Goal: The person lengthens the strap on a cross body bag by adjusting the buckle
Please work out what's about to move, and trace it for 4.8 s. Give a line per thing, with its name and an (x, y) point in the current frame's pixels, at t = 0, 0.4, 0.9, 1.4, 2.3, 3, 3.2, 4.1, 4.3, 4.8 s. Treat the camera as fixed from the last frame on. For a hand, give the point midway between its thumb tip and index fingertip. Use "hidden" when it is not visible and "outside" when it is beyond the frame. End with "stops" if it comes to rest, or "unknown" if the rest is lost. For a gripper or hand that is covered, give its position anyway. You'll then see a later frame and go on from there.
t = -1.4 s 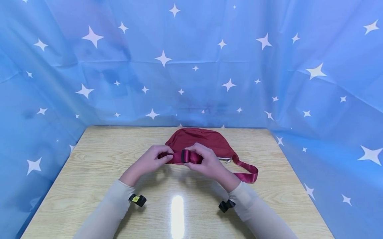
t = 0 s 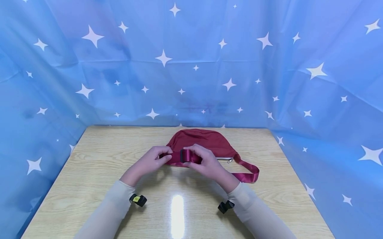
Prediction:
left hand: (177, 158) (181, 157) (176, 158) (181, 157) (185, 159) (184, 161) stops
right hand: (188, 158) (186, 159) (186, 158) (185, 160) (183, 156) (182, 149) (182, 151) (178, 152) (181, 146) (181, 149)

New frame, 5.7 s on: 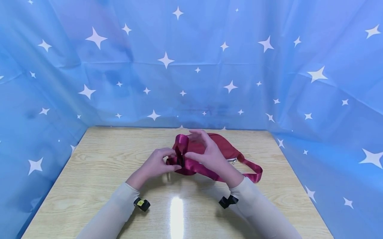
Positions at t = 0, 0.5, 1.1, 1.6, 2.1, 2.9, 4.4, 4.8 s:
left hand: (184, 165) (185, 161) (183, 160) (181, 159) (182, 159) (180, 159) (176, 159) (176, 156)
right hand: (191, 144) (201, 170) (207, 167) (215, 169) (202, 173) (205, 170) stops

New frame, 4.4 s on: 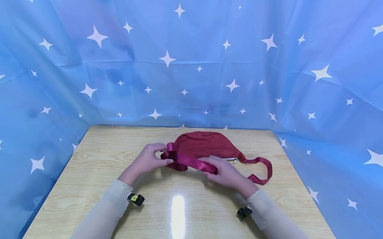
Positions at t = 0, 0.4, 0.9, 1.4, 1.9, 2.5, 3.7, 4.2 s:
red cross body bag with strap: (205, 147) (205, 147) (204, 147) (204, 147) (202, 147) (200, 146) (196, 146) (190, 146)
left hand: (177, 158) (178, 156) (178, 156) (177, 156) (173, 154) (175, 156) (161, 155) (147, 152)
right hand: (206, 168) (204, 169) (182, 162) (186, 159) (198, 158) (195, 160) (183, 161) (181, 165)

